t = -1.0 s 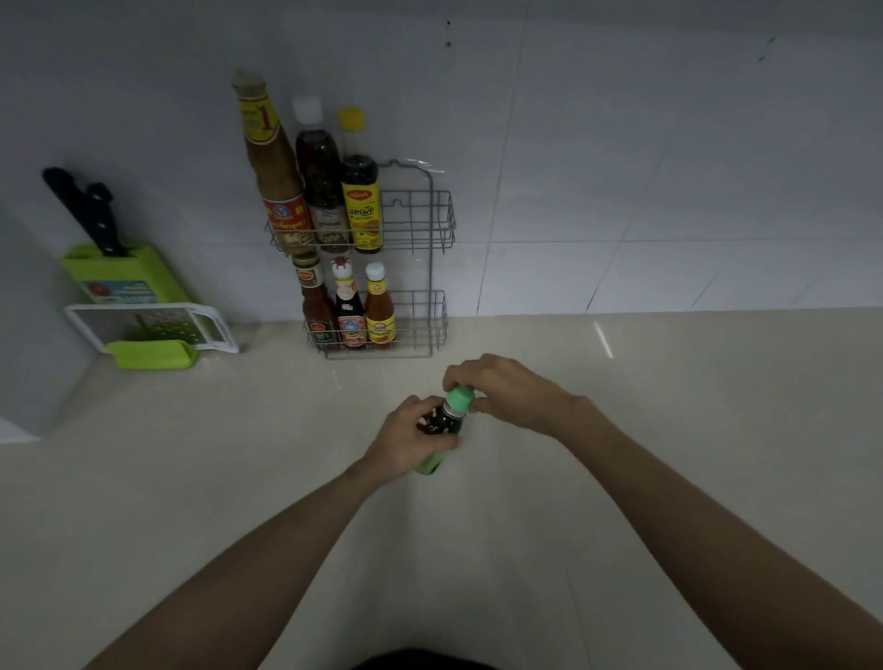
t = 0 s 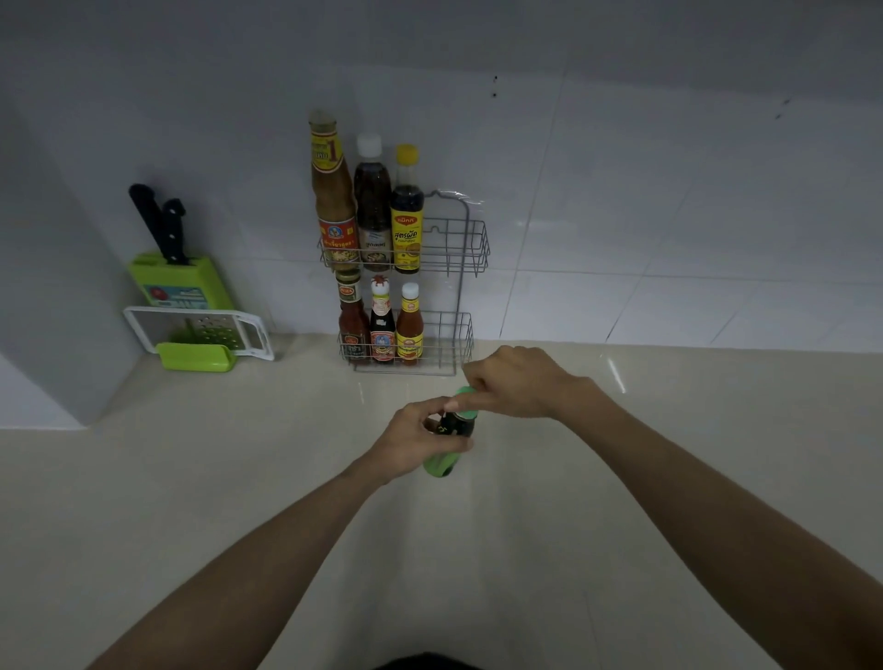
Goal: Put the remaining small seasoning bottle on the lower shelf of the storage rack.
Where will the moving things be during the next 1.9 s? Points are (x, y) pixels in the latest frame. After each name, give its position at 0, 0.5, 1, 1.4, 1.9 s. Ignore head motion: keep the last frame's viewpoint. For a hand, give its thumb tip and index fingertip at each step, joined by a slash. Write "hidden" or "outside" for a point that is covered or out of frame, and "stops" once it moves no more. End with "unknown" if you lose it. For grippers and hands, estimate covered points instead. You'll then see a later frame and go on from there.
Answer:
small dark seasoning bottle with green cap and label: (453, 432) (449, 424) (438, 406) (444, 346) (434, 318)
left hand: (472, 443)/(473, 410) (466, 435)/(463, 415) (463, 415)/(442, 383) (423, 395)/(400, 353) (416, 366)/(400, 324)
right hand: (449, 402)/(482, 388) (445, 403)/(458, 381) (432, 379)/(447, 374) (449, 324)/(455, 321) (441, 316)/(436, 299)

